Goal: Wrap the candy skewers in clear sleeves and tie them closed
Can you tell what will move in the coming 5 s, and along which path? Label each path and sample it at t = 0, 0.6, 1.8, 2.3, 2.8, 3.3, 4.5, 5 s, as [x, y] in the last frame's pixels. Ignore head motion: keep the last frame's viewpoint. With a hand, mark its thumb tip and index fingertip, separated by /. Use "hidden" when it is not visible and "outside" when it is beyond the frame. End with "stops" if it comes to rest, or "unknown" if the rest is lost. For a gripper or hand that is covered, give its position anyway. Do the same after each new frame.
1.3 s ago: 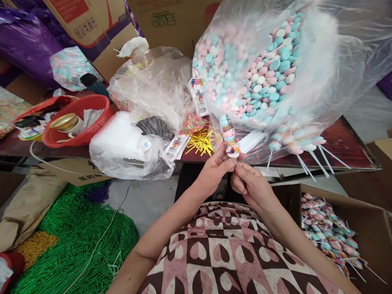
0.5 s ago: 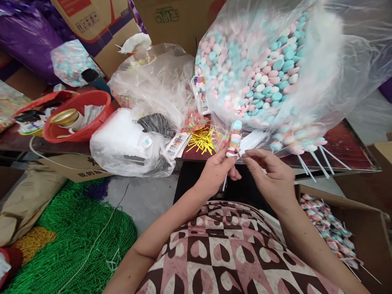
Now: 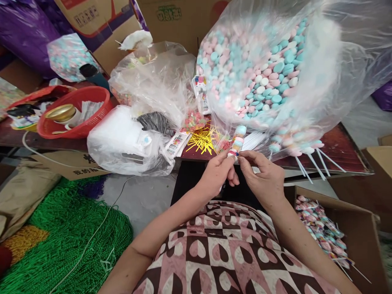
candy skewer in clear printed sleeve: [237, 143] [236, 143] [238, 147] [238, 148] [239, 150] [243, 156] [236, 153] [235, 154]
left hand: [238, 156]/[239, 161] [234, 158]/[234, 146] [238, 158]/[241, 154] [236, 158]/[237, 149] [236, 160]/[235, 150] [236, 160]/[234, 172] [235, 165]/[236, 155] [236, 165]/[236, 156]
right hand: [242, 157]/[238, 154] [242, 158]/[238, 157] [241, 163]/[240, 159] [241, 162]/[238, 162] [237, 166]/[236, 168] [241, 167]/[240, 169] [238, 166]/[236, 164] [240, 163]/[237, 162]

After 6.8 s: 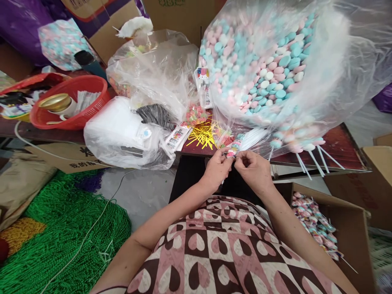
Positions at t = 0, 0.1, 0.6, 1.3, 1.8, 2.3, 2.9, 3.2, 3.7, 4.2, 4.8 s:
candy skewer in clear printed sleeve: [234, 148] [234, 147] [232, 127] [216, 134] [234, 130] [219, 137] [224, 142] [226, 144] [209, 137] [225, 131] [233, 135]
left hand: [235, 156]/[232, 150] [234, 157]/[231, 149] [225, 143]/[221, 140] [238, 158]/[234, 165] [232, 148]/[230, 144] [224, 125]/[218, 124] [230, 132]/[221, 128] [230, 136]/[224, 134] [204, 124]/[204, 127] [241, 149]/[242, 149] [236, 151]/[234, 158]
right hand: [239, 158]/[236, 159] [237, 161]/[234, 164] [236, 162]/[229, 164] [234, 157]/[233, 162] [243, 156]/[236, 161] [244, 159]/[238, 156] [241, 158]/[239, 162] [240, 161]/[241, 163] [273, 157]/[275, 162] [241, 164]/[233, 166] [247, 161]/[239, 166]

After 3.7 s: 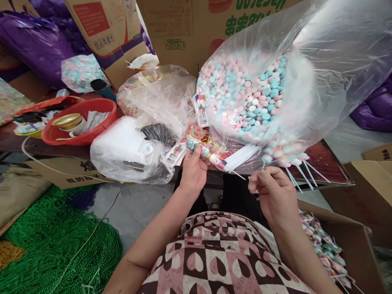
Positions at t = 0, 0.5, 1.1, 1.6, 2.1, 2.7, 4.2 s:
candy skewer in clear printed sleeve: [206, 154] [220, 148] [227, 152] [219, 150] [212, 148] [230, 154] [178, 136]
left hand: [201, 142]/[202, 145] [234, 165]/[236, 164] [230, 166]/[229, 173] [235, 158]/[235, 155] [226, 161]/[226, 170] [227, 169]/[226, 180] [183, 146]/[188, 154]
right hand: [261, 172]/[264, 176] [235, 178]/[229, 180] [241, 175]/[235, 180] [234, 178]/[229, 184] [240, 164]/[234, 166] [224, 160]/[225, 154] [200, 148]/[200, 149]

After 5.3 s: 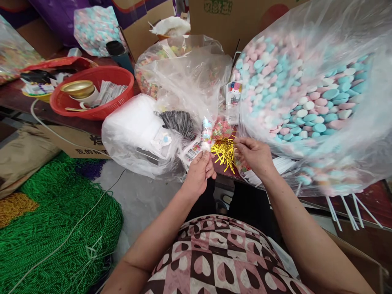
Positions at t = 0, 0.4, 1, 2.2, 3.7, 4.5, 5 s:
candy skewer in clear printed sleeve: [206, 134] [217, 135] [216, 137] [219, 136] [220, 134] [231, 138] [236, 140]
gold twist tie: [230, 140] [229, 144] [233, 141] [236, 144] [223, 151] [229, 158] [231, 158]
left hand: [211, 149]/[213, 157] [221, 148]/[222, 157] [221, 148]/[220, 158] [223, 149]/[222, 158] [222, 147]/[219, 156] [230, 152]/[225, 162] [233, 153]/[228, 163]
right hand: [236, 144]/[232, 141] [234, 147]/[233, 148] [238, 146]/[238, 147] [241, 145]/[243, 143] [228, 152]/[222, 150] [234, 159]/[230, 159] [235, 161]/[230, 160]

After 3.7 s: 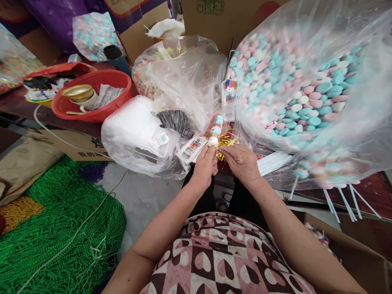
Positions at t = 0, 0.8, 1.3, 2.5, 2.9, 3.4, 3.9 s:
candy skewer in clear printed sleeve: [216, 131] [226, 134] [231, 137] [242, 142] [246, 142] [242, 180] [240, 194]
gold twist tie: [219, 148] [226, 154] [227, 155] [234, 160] [237, 159] [242, 154] [230, 163]
left hand: [217, 143]/[216, 153] [226, 149]/[222, 158] [228, 148]/[224, 160] [233, 152]/[233, 169] [236, 157]/[234, 170] [234, 166]/[261, 186] [221, 149]/[238, 180]
right hand: [224, 149]/[219, 147] [230, 155]/[226, 155] [231, 156]/[226, 156] [239, 159]/[237, 166] [239, 160]/[237, 164] [246, 155]/[242, 159] [241, 161]/[237, 169]

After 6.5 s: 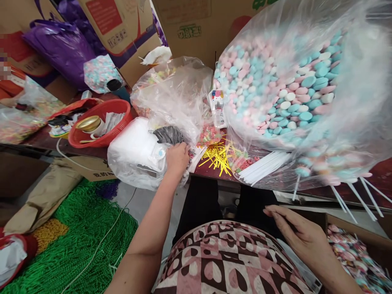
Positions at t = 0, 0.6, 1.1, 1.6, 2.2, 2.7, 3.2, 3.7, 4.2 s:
clear printed sleeve: [190, 155] [251, 179] [253, 181] [256, 188] [280, 184] [320, 195] [299, 183] [287, 166] [278, 167]
pastel candy skewer: hidden hidden hidden hidden hidden [391, 166] [350, 166] outside [365, 200]
left hand: [188, 146]/[188, 152] [243, 179]/[242, 175] [245, 180]/[239, 187] [246, 181]/[241, 187] [258, 181]/[254, 185] [273, 177]/[264, 187] [269, 171]/[265, 180] [261, 168]/[258, 172] [255, 166]/[254, 170]
right hand: [275, 215]/[266, 208] [255, 175]/[251, 172] [262, 177]/[255, 176] [260, 182]/[259, 170] [273, 180]/[271, 165] [313, 186]/[310, 166] [361, 184]/[357, 185] outside outside/[389, 241]

